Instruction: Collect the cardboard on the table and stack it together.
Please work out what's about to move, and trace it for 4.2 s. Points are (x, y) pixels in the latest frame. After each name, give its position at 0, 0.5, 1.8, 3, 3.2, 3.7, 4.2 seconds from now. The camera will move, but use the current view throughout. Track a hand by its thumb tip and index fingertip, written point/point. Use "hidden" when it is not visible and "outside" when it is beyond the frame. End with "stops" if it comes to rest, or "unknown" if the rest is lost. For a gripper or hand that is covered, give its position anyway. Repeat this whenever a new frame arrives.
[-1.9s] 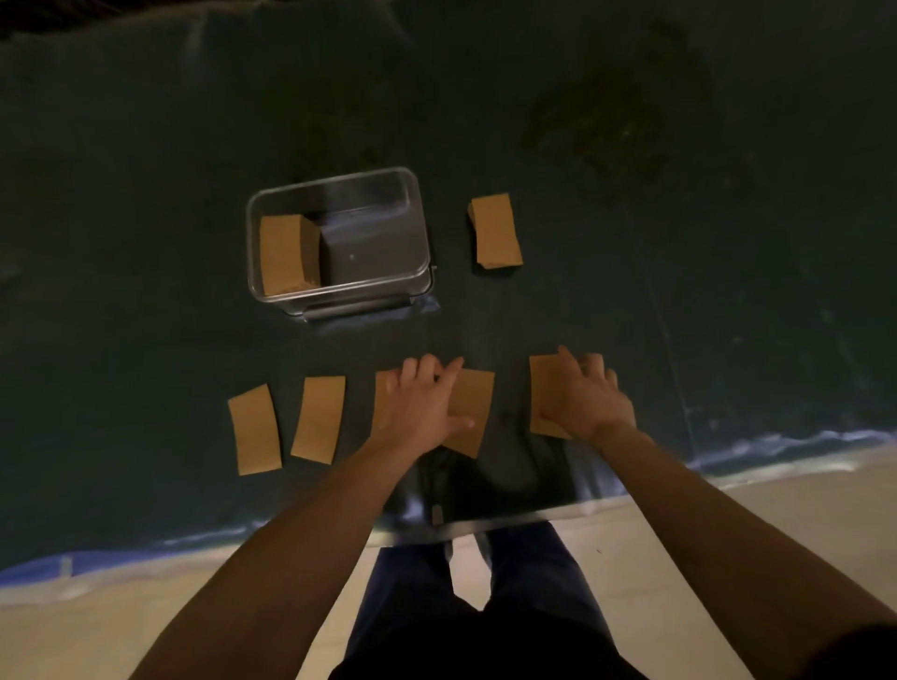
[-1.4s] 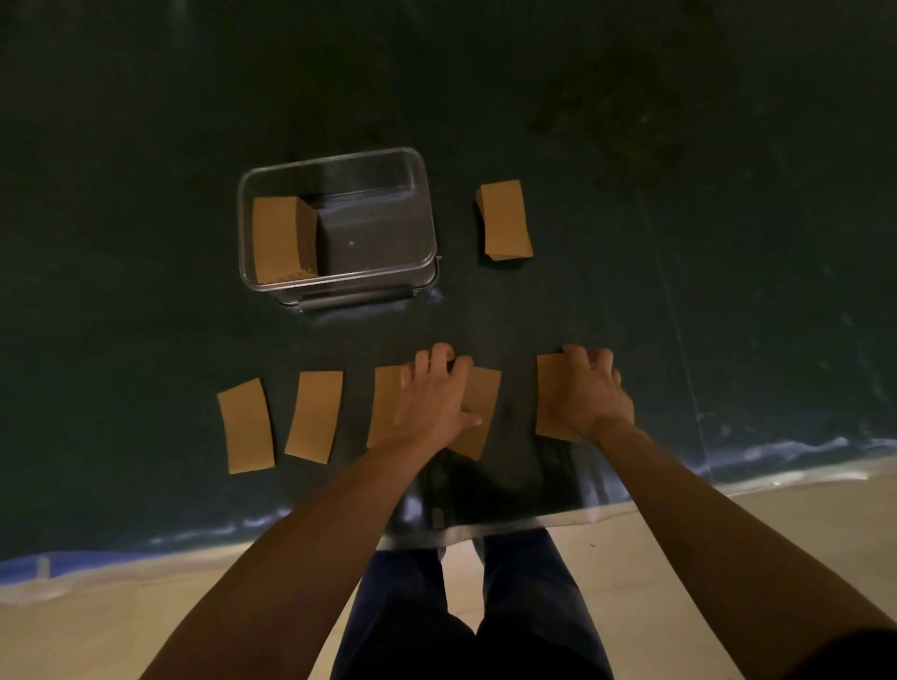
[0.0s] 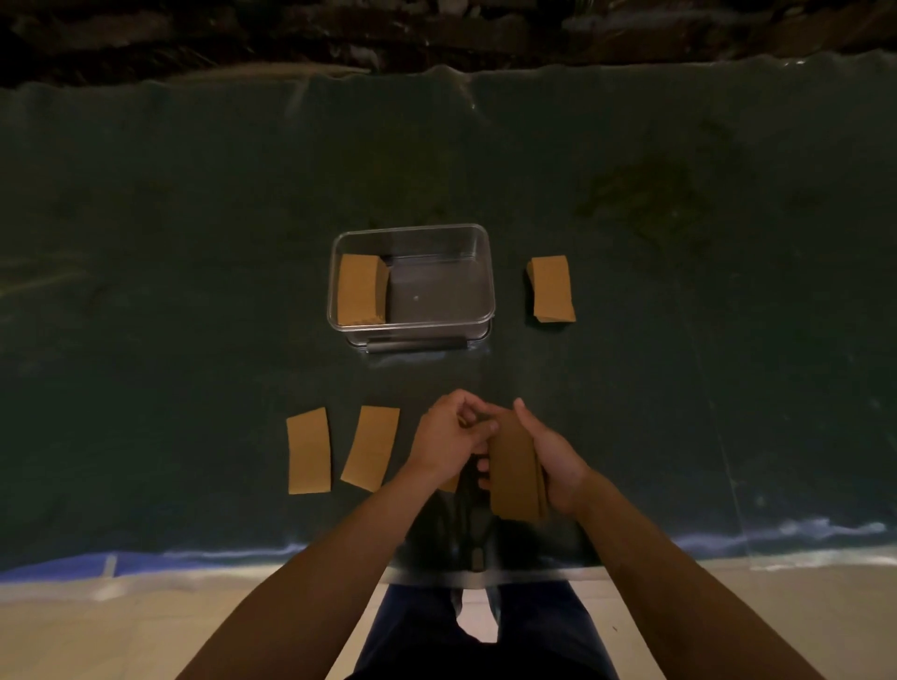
brown cardboard piece: (521, 470) (545, 477) (485, 469) (433, 466) (440, 452) (445, 455) (437, 458)
brown cardboard piece: (448, 477) (446, 448) (368, 453) hidden hidden hidden hidden
brown cardboard piece: (308, 451) (308, 451) (308, 451) (308, 451) (309, 455) (323, 464) (441, 453)
left hand: (492, 421)/(487, 411) (450, 447)/(446, 403) (362, 424)/(374, 408) (427, 431)/(428, 413) (362, 425)/(354, 387) (330, 428)/(339, 422) (435, 415)/(434, 407)
right hand: (513, 401)/(477, 414) (548, 412)/(516, 435) (482, 402)/(456, 420) (427, 392)/(401, 422) (445, 383)/(423, 410) (450, 387)/(426, 412) (449, 384)/(406, 419)

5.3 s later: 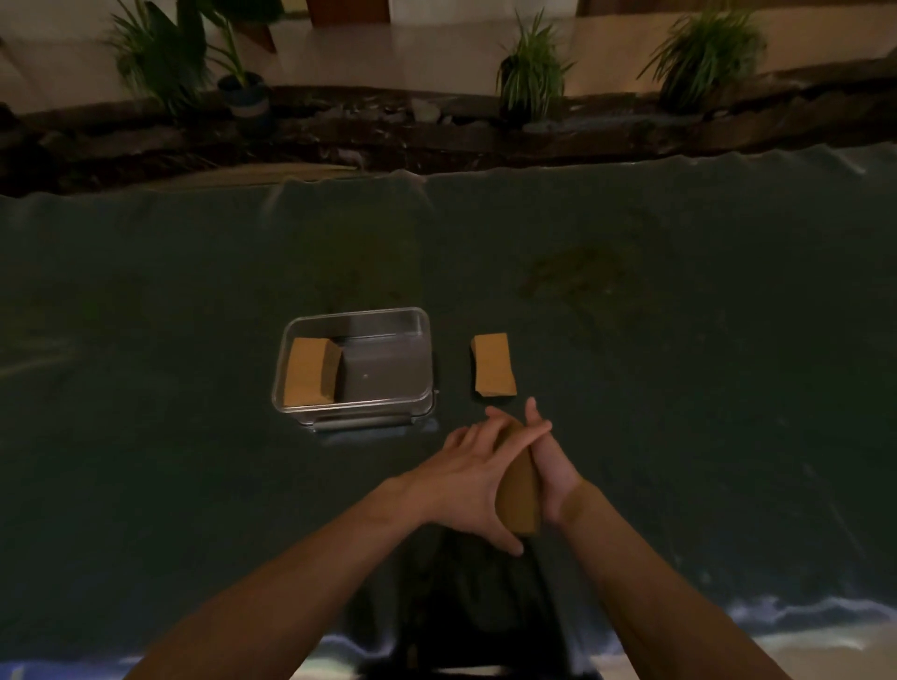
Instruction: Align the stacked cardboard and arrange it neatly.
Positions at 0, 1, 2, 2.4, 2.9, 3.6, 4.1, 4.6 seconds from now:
brown cardboard piece: (519, 484) (562, 418) (505, 372) hidden hidden hidden hidden hidden
stack of brown cardboard pieces: (492, 365) (492, 365) (492, 365) (495, 368) (491, 369) (492, 371) (509, 389) (458, 432)
left hand: (527, 543)/(555, 415) (568, 464)/(592, 361) (490, 360)/(469, 346) (475, 357)/(474, 357) (475, 357)/(474, 363) (477, 360)/(483, 364) (510, 378)/(463, 356) (450, 415)/(441, 406)
right hand: (532, 397)/(488, 414) (565, 341)/(534, 368) (513, 371)/(512, 369) (503, 356)/(510, 356) (498, 358)/(516, 347) (484, 365)/(500, 366) (509, 398)/(525, 382) (465, 459)/(464, 427)

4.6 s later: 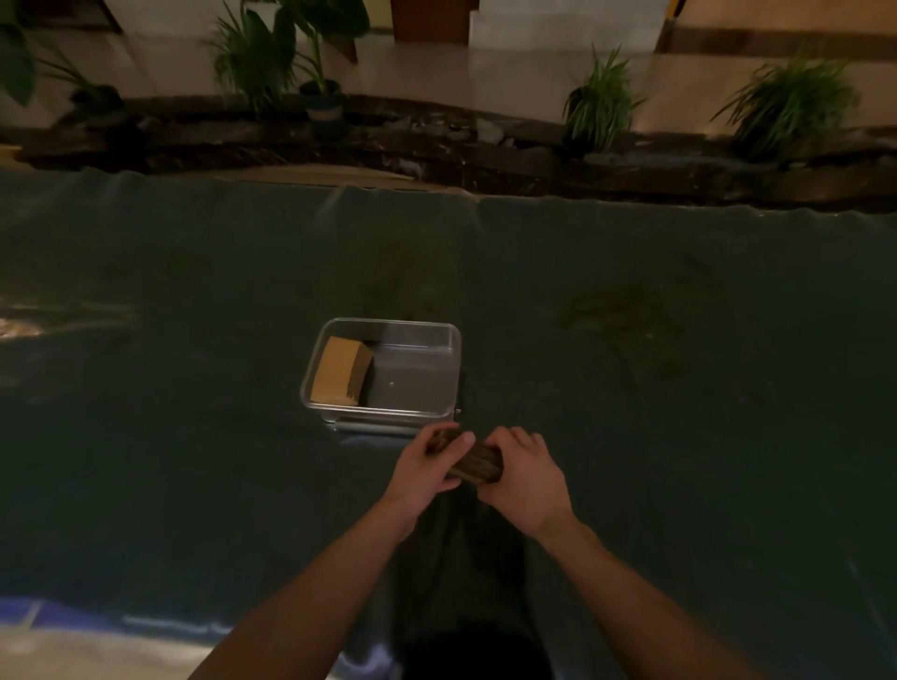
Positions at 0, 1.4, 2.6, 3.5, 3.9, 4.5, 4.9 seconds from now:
stack of brown cardboard pieces: (469, 457) (346, 503) (353, 505) (364, 505) (366, 504) (364, 505) (356, 493)
left hand: (464, 439)/(456, 428) (304, 474)/(317, 464) (300, 473)/(315, 456) (352, 527)/(360, 485) (348, 523)/(357, 482) (344, 524)/(355, 484) (332, 510)/(332, 474)
right hand: (472, 486)/(476, 454) (355, 532)/(370, 491) (357, 530)/(370, 492) (412, 536)/(456, 491) (379, 547)/(419, 486) (370, 530)/(384, 492) (368, 518)/(381, 480)

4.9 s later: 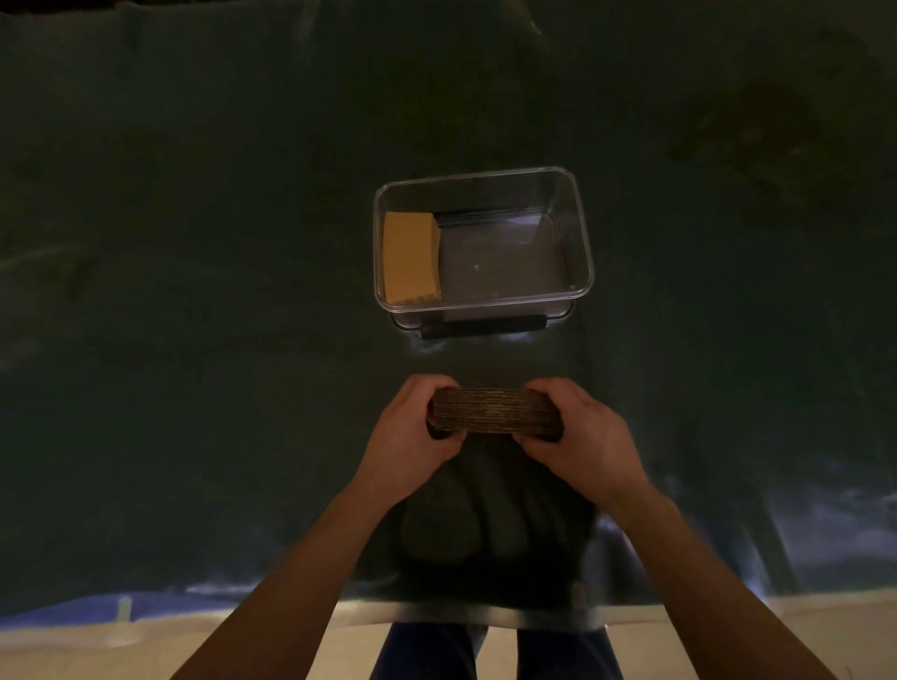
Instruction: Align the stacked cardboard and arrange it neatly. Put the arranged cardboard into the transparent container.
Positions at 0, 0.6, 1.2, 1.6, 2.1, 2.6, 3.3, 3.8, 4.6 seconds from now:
stack of brown cardboard pieces: (495, 411) (488, 420) (487, 425) (495, 415) (482, 407) (475, 418) (481, 353) (536, 254) (534, 245)
left hand: (462, 435)/(460, 393) (462, 443)/(459, 401) (458, 445)/(452, 407) (465, 440)/(455, 397) (492, 448)/(485, 386) (484, 451)/(476, 402) (497, 355)/(496, 344) (531, 228)/(511, 234) (534, 237)/(515, 232)
right hand: (519, 439)/(523, 390) (510, 442)/(518, 397) (508, 451)/(517, 405) (500, 452)/(515, 410) (465, 445)/(488, 389) (462, 448)/(482, 400) (472, 349)/(497, 308) (521, 230)/(542, 228) (577, 212)/(572, 204)

